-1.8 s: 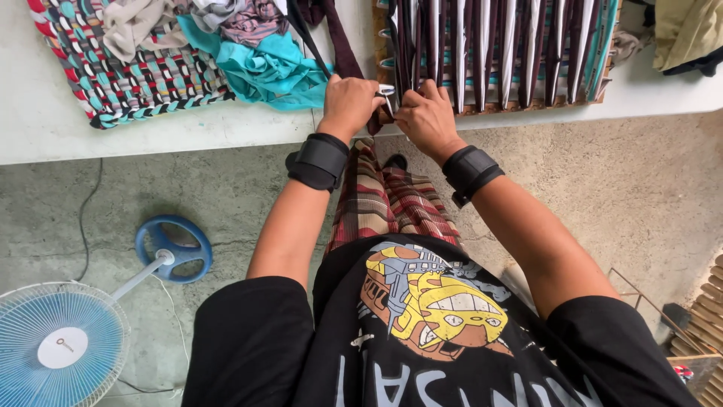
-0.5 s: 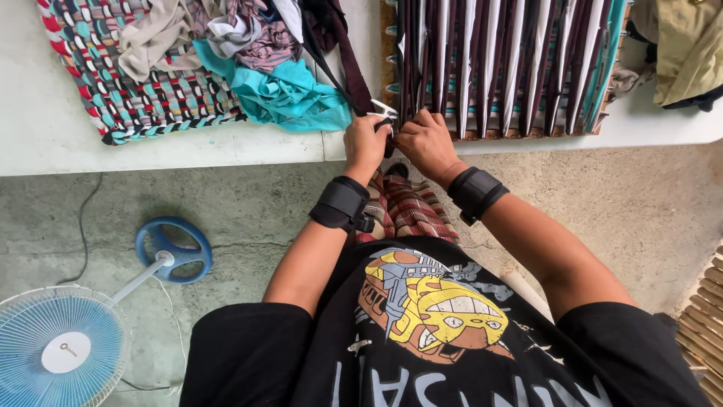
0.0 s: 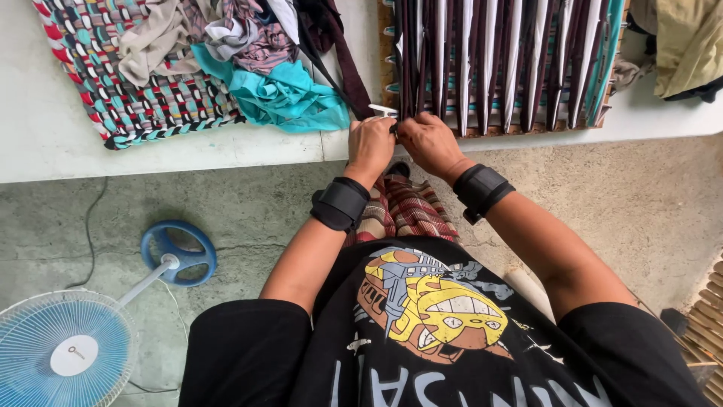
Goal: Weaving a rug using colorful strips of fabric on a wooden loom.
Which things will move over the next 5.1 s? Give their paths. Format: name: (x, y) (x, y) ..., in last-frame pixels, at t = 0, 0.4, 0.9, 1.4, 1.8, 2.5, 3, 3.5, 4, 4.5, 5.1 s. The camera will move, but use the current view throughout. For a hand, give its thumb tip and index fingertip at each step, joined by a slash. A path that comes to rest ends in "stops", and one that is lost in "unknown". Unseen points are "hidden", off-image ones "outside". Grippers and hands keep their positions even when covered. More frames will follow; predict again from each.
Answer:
maroon fabric strip: (354, 86) (354, 89) (353, 90) (354, 86) (356, 83) (358, 74) (355, 84) (367, 79) (358, 77) (351, 72) (441, 71)
black and white fabric strip: (316, 62) (314, 64) (314, 64) (316, 66) (314, 75) (315, 68) (313, 78) (317, 70) (317, 89) (309, 73) (408, 35)
left hand: (391, 131)/(394, 120) (385, 127)/(390, 122) (390, 126)/(391, 121) (389, 129)/(388, 126) (390, 128)/(387, 124) (377, 120)/(379, 100) (371, 132)/(372, 119) (372, 117)/(380, 112) (368, 137)/(367, 104) (354, 135)/(359, 126) (389, 34)/outside
right hand: (402, 138)/(405, 132) (397, 135)/(393, 117) (406, 145)/(400, 135) (407, 127)/(404, 115) (418, 123)/(408, 119) (419, 123)/(406, 117) (418, 122)/(407, 116) (418, 121)/(407, 117) (418, 123)/(411, 117) (421, 124)/(415, 113) (425, 73)/(425, 64)

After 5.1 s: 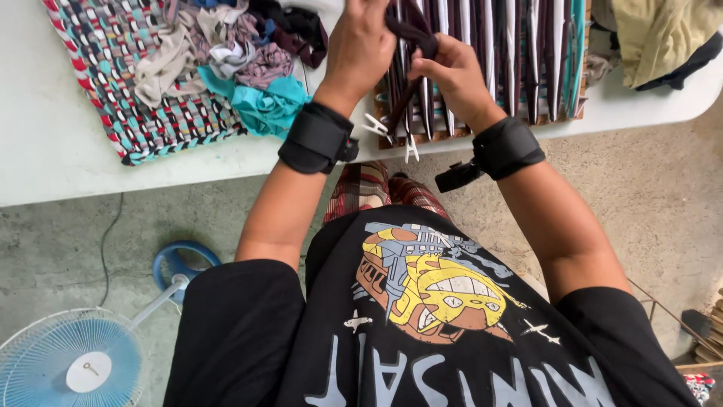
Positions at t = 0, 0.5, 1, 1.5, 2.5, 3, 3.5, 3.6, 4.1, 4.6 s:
maroon fabric strip: (418, 40) (414, 65) (423, 79) (375, 76) stops
black and white fabric strip: (398, 25) (361, 32) (379, 22) (431, 49) (444, 50) stops
wooden loom with fabric strips: (488, 62) (488, 62) (488, 62) (488, 62) (440, 46) (437, 54) (431, 51) (431, 40) outside outside
left hand: (379, 25)/outside (374, 24)/(365, 14) (428, 17)/outside (348, 20)/outside (359, 108)/(336, 101) (351, 108)/(329, 98) (344, 96)/(321, 86) (323, 53)/(310, 51) outside outside
right hand: (416, 61)/(416, 53) (456, 102)/(450, 107) (438, 104)/(455, 45) (516, 71)/(512, 85) (524, 116)/(558, 70) (527, 124)/(555, 72) (528, 119)/(551, 67) (528, 122)/(551, 68) (524, 132)/(550, 77) (525, 129)/(551, 75)

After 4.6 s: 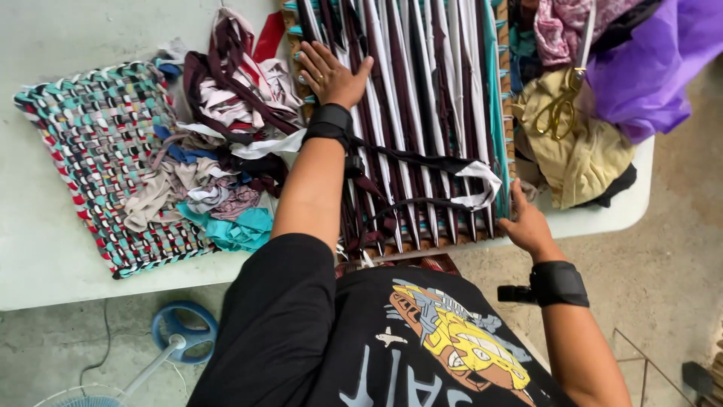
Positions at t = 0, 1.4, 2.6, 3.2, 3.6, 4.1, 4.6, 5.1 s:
maroon fabric strip: (371, 190) (371, 190) (371, 190) (371, 190) (371, 190) (371, 190) (371, 190) (373, 213)
black and white fabric strip: (429, 162) (429, 162) (429, 162) (450, 186) (462, 184) (537, 172) (483, 206) (487, 228)
wooden loom with fabric strips: (409, 119) (418, 171) (432, 167) (381, 202) stops
left hand: (368, 58)/(313, 41) (317, 193)/(313, 189) (336, 200)/(335, 194) (344, 198)/(344, 186) (408, 183)/(407, 184) (320, 167)/(316, 167) (362, 207)/(365, 213) (395, 241)/(375, 226)
right hand: (501, 223)/(518, 177) (503, 192)/(511, 166) (503, 183)/(511, 146) (351, 167)/(335, 156) (542, 174)/(523, 179) (613, 191)/(611, 175) (441, 234)/(434, 221) (506, 251)/(505, 240)

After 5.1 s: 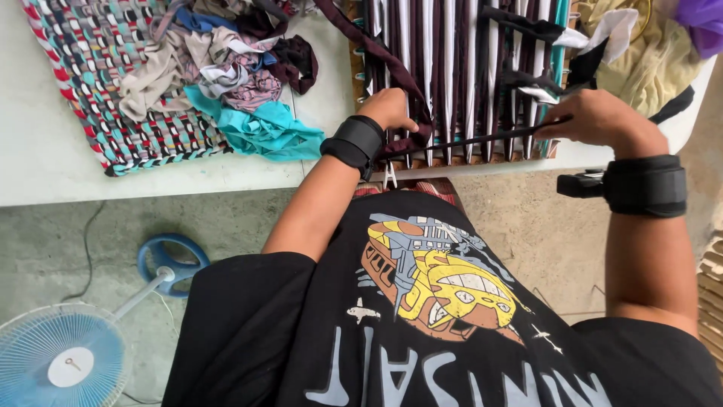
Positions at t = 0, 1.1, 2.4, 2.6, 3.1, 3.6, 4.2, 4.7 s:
maroon fabric strip: (401, 74) (393, 115) (420, 97) (432, 93) (436, 95) (454, 97) (498, 91) (521, 84)
black and white fabric strip: (531, 88) (553, 99) (553, 99) (553, 99) (559, 82) (541, 95) (517, 85) (531, 80)
left hand: (414, 131)/(393, 115) (538, 43)/(551, 44) (385, 100)/(393, 94) (382, 97)/(386, 90) (378, 107)/(376, 100) (373, 101)/(371, 100) (467, 107)/(466, 98) (493, 95)/(497, 87)
right hand: (538, 134)/(537, 126) (522, 66)/outside (446, 103)/(447, 93) (476, 102)/(471, 102) (474, 117)/(476, 109) (514, 106)/(527, 105) (505, 103)/(510, 106) (511, 103)/(513, 106)

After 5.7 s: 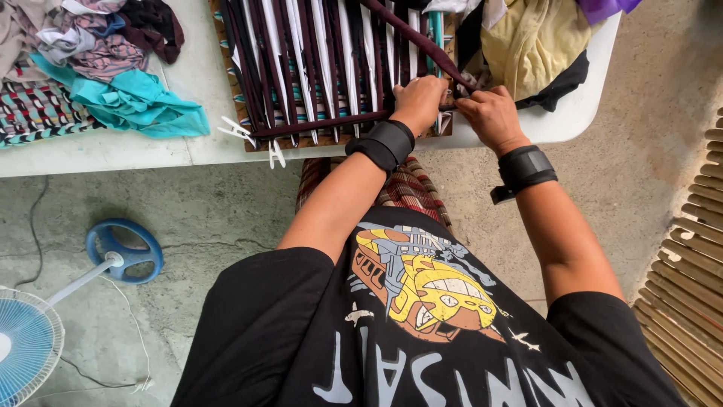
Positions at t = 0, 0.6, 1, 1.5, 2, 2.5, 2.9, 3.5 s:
maroon fabric strip: (443, 62) (447, 65) (447, 65) (449, 59) (452, 57) (469, 48) (450, 47) (448, 46)
black and white fabric strip: (450, 106) (451, 106) (453, 98) (451, 96) (457, 87) (478, 78) (463, 78) (464, 77)
left hand: (431, 101)/(438, 103) (434, 98)/(436, 107) (437, 97)/(436, 104) (448, 101)/(448, 86) (445, 90)/(449, 86) (462, 78)/(464, 75) (446, 79)/(444, 70) (445, 72)/(445, 72)
right hand: (460, 108)/(458, 104) (459, 111)/(462, 105) (454, 100)/(465, 94) (457, 104)/(449, 102) (462, 99)/(469, 97) (477, 99)/(479, 90) (460, 97)/(464, 91) (457, 94)/(453, 83)

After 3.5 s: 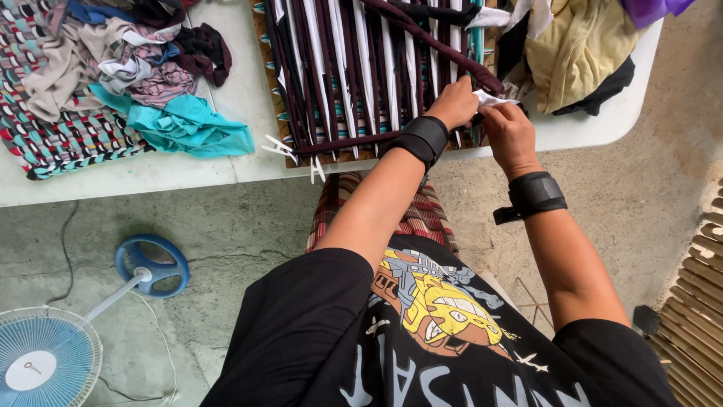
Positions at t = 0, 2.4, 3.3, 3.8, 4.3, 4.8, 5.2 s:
maroon fabric strip: (472, 68) (442, 60) (439, 87) (426, 81) (380, 86) (334, 91) (334, 91)
black and white fabric strip: (490, 99) (477, 104) (453, 118) (469, 114) (426, 107) (382, 100) (383, 99)
gray clothespin: hidden outside (468, 137) stops
left hand: (470, 93)/(469, 92) (459, 101)/(454, 110) (432, 118)/(430, 111) (464, 123)/(462, 111) unknown
right hand: (485, 118)/(481, 107) outside (477, 144)/(480, 131) (475, 128)/(476, 104) (470, 117)/(482, 91) (468, 145)/(465, 118) (471, 140)/(472, 125)

